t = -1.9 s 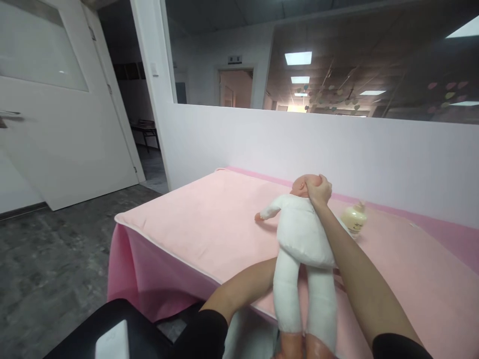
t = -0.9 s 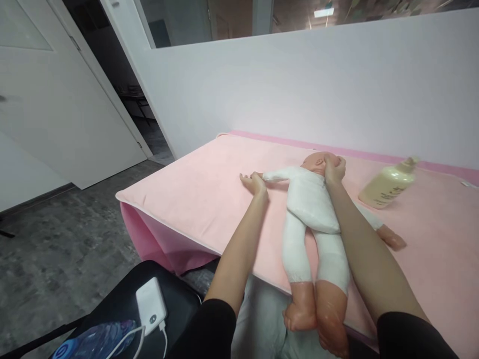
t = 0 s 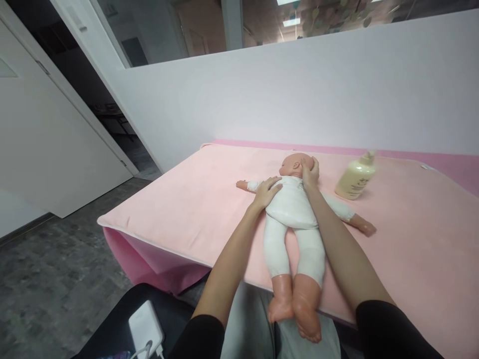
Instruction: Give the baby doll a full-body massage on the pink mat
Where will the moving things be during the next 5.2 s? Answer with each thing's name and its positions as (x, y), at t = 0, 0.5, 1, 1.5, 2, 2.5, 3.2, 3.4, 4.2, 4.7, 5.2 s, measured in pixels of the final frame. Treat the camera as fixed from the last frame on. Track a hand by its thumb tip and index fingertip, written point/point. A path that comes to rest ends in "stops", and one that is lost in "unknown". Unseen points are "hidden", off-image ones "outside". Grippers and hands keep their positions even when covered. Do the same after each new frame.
right hand: (303, 160)/(313, 157) (302, 165)/(313, 166) (306, 184)/(300, 189) (309, 189)/(303, 184) stops

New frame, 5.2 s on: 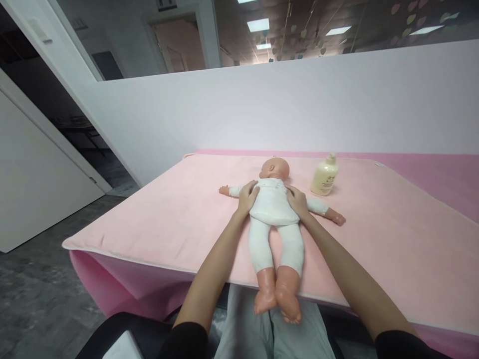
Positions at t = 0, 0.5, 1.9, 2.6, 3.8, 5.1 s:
left hand: (258, 187)/(259, 181) (258, 187)/(259, 181) (258, 187)/(259, 181) (256, 189)/(258, 187) (269, 206)/(272, 197) (272, 196)/(271, 185)
right hand: (288, 191)/(283, 186) (288, 191)/(282, 186) (288, 191)/(282, 186) (289, 189)/(285, 185) (275, 205)/(280, 210) (281, 200)/(279, 201)

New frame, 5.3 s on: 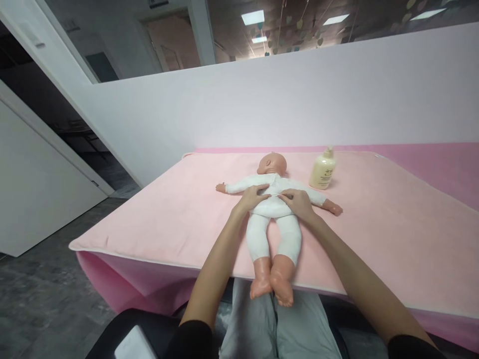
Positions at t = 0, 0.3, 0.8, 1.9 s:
left hand: (271, 195)/(270, 185) (269, 193)/(270, 190) (266, 195)/(275, 195) (267, 183)/(269, 182)
right hand: (280, 195)/(278, 196) (284, 190)/(281, 181) (278, 191)/(277, 188) (277, 188)/(276, 182)

